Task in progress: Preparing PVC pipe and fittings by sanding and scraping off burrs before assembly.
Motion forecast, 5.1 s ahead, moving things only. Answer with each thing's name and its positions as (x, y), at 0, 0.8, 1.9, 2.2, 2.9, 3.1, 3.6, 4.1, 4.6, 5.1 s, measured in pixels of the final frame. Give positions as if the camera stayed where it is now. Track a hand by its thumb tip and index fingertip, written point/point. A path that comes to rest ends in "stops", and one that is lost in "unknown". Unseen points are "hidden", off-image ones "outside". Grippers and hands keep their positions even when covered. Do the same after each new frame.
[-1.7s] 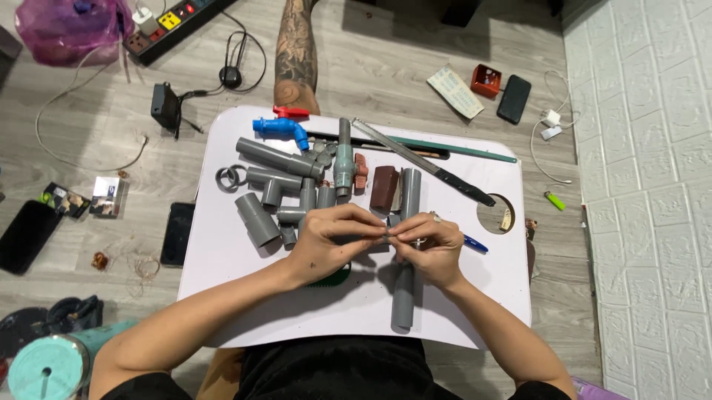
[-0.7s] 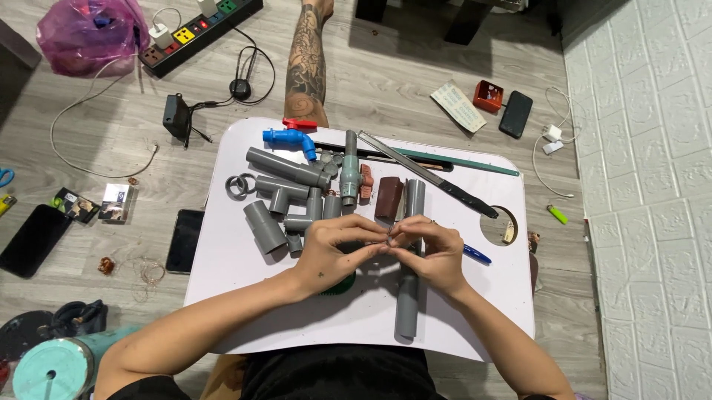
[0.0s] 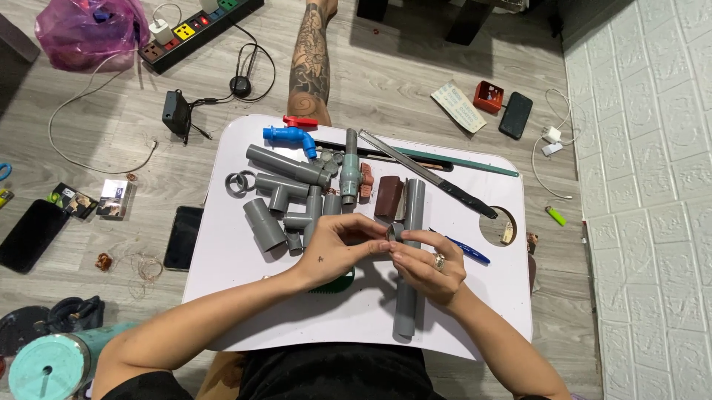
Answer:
right hand: (394, 251)/(391, 256) (391, 240)/(393, 245) (389, 250)/(398, 245) (387, 248)/(391, 255) (388, 242)/(392, 247) (389, 242)/(395, 244) (387, 245)/(388, 246) (393, 243)/(399, 240) (392, 245)/(399, 249) (383, 257)/(392, 247)

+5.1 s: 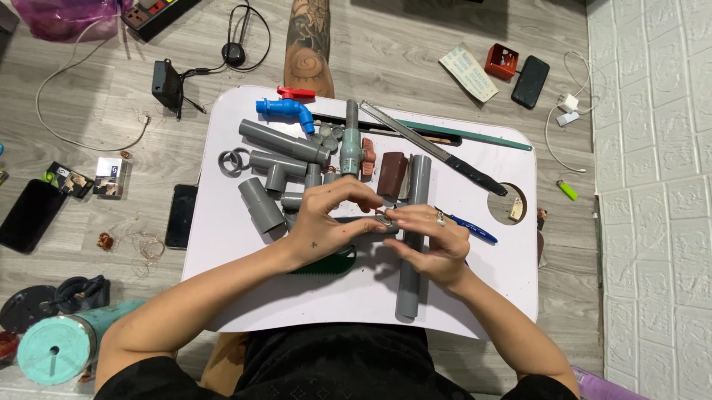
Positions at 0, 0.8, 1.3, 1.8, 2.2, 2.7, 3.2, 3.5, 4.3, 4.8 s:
blue-handled cutting pliers: (469, 228) (469, 228) (469, 228) (469, 228) (469, 228) (469, 228) (469, 228) (469, 228) (462, 185) (383, 199)
small rolled brown sandpaper strip: (384, 216) (394, 219) (393, 221) (385, 230) (383, 247) (383, 235) (388, 217) (378, 196) (367, 177) (365, 177)
left hand: (385, 221)/(382, 208) (385, 218)/(386, 220) (386, 227)/(383, 227) (385, 228)/(377, 238) (387, 241)/(375, 252) (386, 225)/(381, 222) (379, 212)/(376, 216) (370, 195)/(371, 196) (361, 183)/(366, 174) (359, 182)/(361, 174)
right hand: (387, 235)/(396, 225) (394, 223)/(406, 210) (399, 225)/(394, 226) (390, 231)/(390, 234) (385, 251)/(390, 253) (387, 232)/(389, 233) (400, 219)/(402, 214) (469, 204)/(467, 197) (466, 208)/(463, 181) (387, 203)/(391, 180)

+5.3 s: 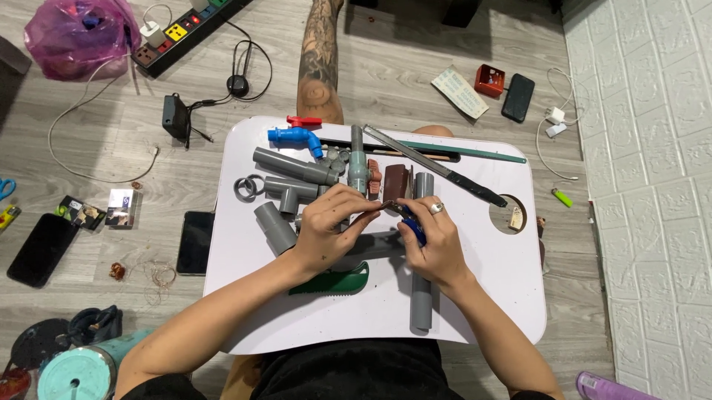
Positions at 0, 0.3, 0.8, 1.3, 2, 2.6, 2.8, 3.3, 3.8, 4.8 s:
blue-handled cutting pliers: (411, 222) (408, 223) (419, 222) (422, 221) (420, 225) (434, 223) (437, 223) (432, 223) stops
right hand: (398, 221)/(397, 202) (398, 221)/(398, 205) (399, 222)/(401, 202) (400, 220)/(404, 197) (400, 224)/(398, 215) (404, 224)/(404, 215) (404, 223)/(406, 217) (406, 223)/(405, 224) (405, 221)/(408, 218) (399, 224)/(404, 200)

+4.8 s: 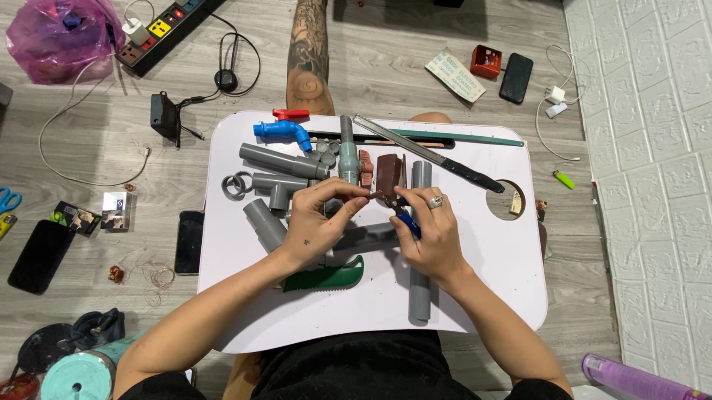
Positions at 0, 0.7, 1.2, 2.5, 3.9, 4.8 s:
blue-handled cutting pliers: (406, 219) (407, 217) (407, 217) (404, 217) (408, 218) (436, 197)
small rolled brown sandpaper strip: (376, 196) (379, 200) (379, 199) (380, 201) (380, 202) (386, 241)
left hand: (365, 197)/(369, 193) (369, 202)/(371, 202) (367, 201)/(371, 201) (368, 205)/(373, 203) (368, 206)/(373, 207) (378, 232)/(379, 235)
right hand: (390, 214)/(394, 188) (393, 214)/(392, 199) (393, 213)/(391, 198) (391, 212)/(397, 208) (391, 210)/(399, 205) (418, 194)/(422, 186)

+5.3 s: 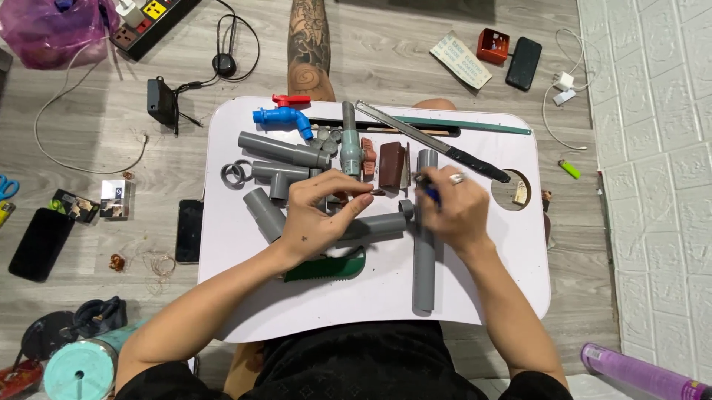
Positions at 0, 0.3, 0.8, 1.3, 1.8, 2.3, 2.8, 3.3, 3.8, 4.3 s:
blue-handled cutting pliers: (431, 191) (467, 155) (413, 205) (405, 213) (402, 215) (401, 215) (402, 213) (403, 211) (408, 211) (400, 212)
right hand: (423, 185)/(426, 168) (471, 159)/(457, 137) (396, 203)/(399, 172) (388, 211)/(389, 179) (385, 214)/(384, 185) (385, 213)/(384, 186) (387, 210)/(383, 192) (390, 207)/(388, 189) (394, 207)/(391, 184) (387, 211)/(384, 193)

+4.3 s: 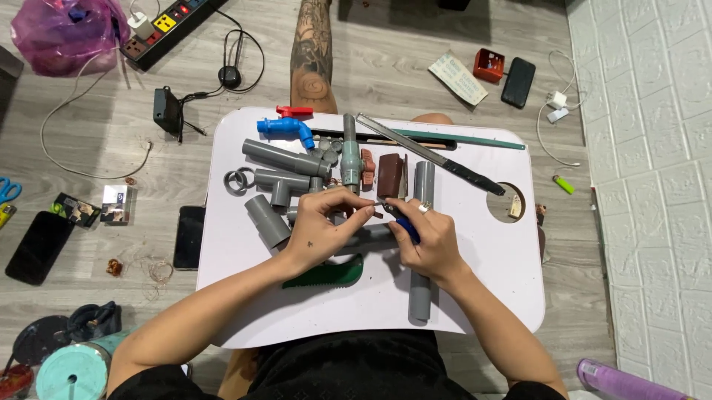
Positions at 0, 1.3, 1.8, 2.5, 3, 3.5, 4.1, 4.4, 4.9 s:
left hand: (370, 209)/(374, 205) (372, 209)/(374, 205) (369, 203)/(370, 199) (373, 203)/(375, 198) (371, 203)/(373, 197) (367, 198)/(369, 193) stops
right hand: (390, 221)/(387, 203) (401, 214)/(397, 189) (398, 212)/(396, 197) (396, 212)/(395, 196) (393, 215)/(391, 196) (393, 214)/(389, 195) (386, 217)/(386, 197) (386, 219)/(386, 198) (393, 216)/(391, 189)

